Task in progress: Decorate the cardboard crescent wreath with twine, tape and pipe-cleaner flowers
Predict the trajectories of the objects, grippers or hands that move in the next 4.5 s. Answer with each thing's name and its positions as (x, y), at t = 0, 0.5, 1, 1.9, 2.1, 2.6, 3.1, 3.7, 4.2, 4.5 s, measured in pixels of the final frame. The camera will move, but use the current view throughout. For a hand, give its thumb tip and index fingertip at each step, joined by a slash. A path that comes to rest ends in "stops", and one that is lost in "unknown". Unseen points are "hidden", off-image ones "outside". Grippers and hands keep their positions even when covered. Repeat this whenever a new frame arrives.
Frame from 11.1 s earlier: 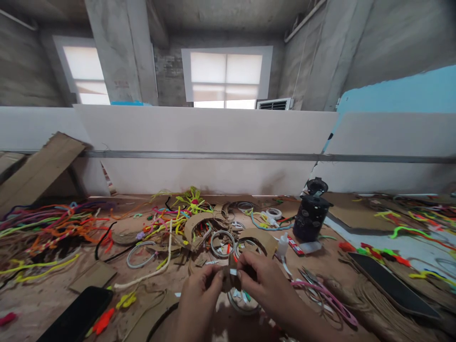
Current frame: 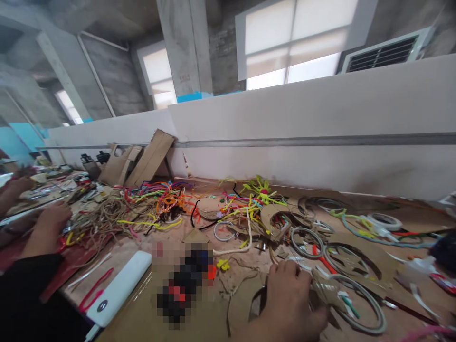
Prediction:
brown cardboard star: hidden (324, 287) (328, 283) (347, 296) (349, 296) (345, 298) stops
left hand: (331, 316)/(314, 286) (326, 313)/(317, 286) (316, 297)/(317, 276) (331, 308)/(327, 276) (342, 304)/(336, 291) (351, 300)/(336, 301) (344, 293)/(336, 299) (336, 292)/(333, 299) (333, 289)/(332, 292) (338, 292)/(335, 297)

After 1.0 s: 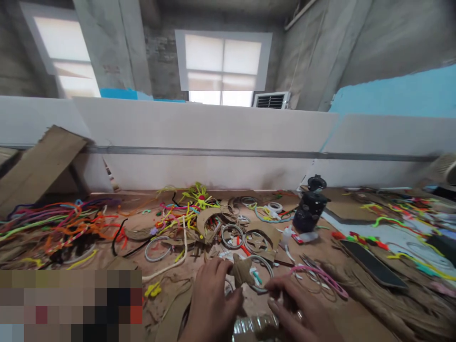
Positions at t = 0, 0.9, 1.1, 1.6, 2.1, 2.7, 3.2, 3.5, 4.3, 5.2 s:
brown cardboard star: (242, 272) (253, 277) (254, 276) (252, 280) (252, 279) (252, 279) (252, 279) (251, 279) (252, 278) (236, 264)
red and yellow handled scissors: hidden (317, 322) (317, 322) (317, 322) (317, 322) (317, 322) (317, 322) (317, 322) (317, 322) (289, 333)
left hand: (234, 289)/(236, 269) (244, 294)/(242, 266) (249, 286)/(247, 276) (251, 281)/(246, 285) (248, 277)/(246, 283) (244, 278)/(245, 284) (242, 276)/(245, 279) (245, 278)/(247, 282) (245, 277)/(248, 279) (238, 267)/(230, 261)

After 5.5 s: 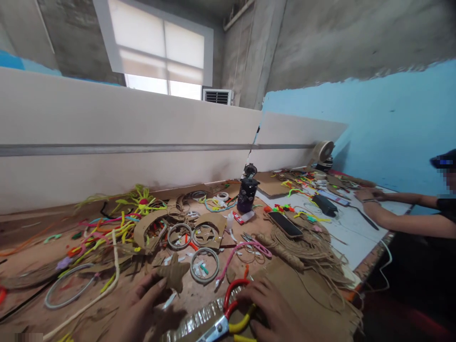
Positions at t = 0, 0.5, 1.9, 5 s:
red and yellow handled scissors: (228, 321) (238, 328) (245, 322) (245, 322)
spool of jute twine: (284, 255) (284, 255) (284, 255) (320, 210)
pink pipe cleaner: (244, 245) (244, 245) (231, 255) (231, 257)
right hand: (263, 331)/(235, 306) (256, 303)/(249, 303) (234, 263)/(226, 263) (313, 216)/(310, 206)

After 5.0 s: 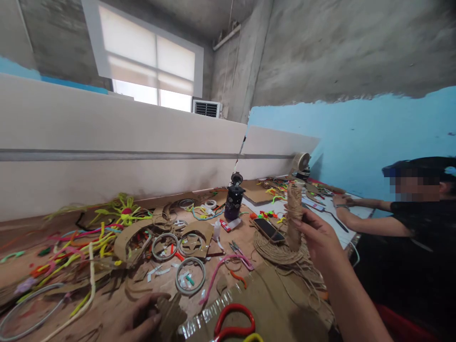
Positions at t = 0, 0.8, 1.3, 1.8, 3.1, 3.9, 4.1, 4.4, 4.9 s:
brown cardboard star: hidden hidden (169, 316) hidden (169, 314) (169, 312) (169, 312) (172, 303) (168, 304)
spool of jute twine: (294, 215) hidden hidden hidden hidden (273, 278) stops
pink pipe cleaner: (221, 263) (221, 263) (221, 263) (214, 270) (197, 237) stops
strand of jute twine: hidden hidden hidden hidden (230, 252) (255, 210) (273, 206) (240, 232) (183, 291)
right hand: (290, 221)/(288, 211) (243, 255)/(240, 257) (237, 248)/(234, 251) (228, 256)/(230, 256) (230, 256)/(230, 258) (258, 209)/(257, 204) (280, 202)/(280, 193) (249, 236)/(246, 224) (182, 290)/(183, 284)

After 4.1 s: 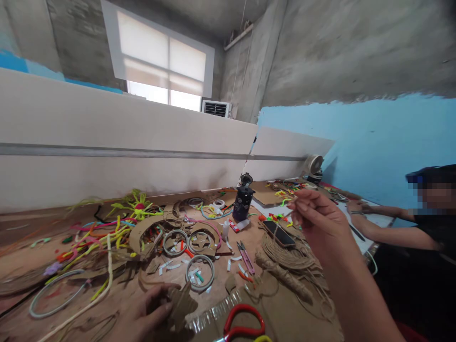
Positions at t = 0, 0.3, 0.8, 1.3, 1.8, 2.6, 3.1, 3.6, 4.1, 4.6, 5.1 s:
brown cardboard star: (182, 304) (184, 296) (181, 296) (181, 293) (181, 295) (183, 297) (183, 302) (186, 303) stops
strand of jute twine: (289, 207) (255, 231) (196, 286) (199, 286) (194, 286) (188, 297) (185, 299) stops
left hand: (175, 298)/(177, 290) (175, 298)/(176, 293) (178, 300)/(172, 300) (175, 298)/(170, 294) (175, 301)/(171, 290) (184, 298)/(180, 294) (186, 301)/(183, 296) (187, 305)/(187, 296) (187, 305)/(188, 297) (187, 300)/(188, 298) (185, 298)/(185, 296)
right hand: (297, 203)/(297, 194) (264, 236)/(260, 224) (196, 284)/(196, 278) (202, 286)/(196, 282) (196, 287)/(193, 292) (189, 300)/(187, 306) (189, 302)/(187, 313) (188, 308)/(189, 318) (190, 306)/(192, 316) (190, 303)/(192, 316) (193, 303)/(197, 305)

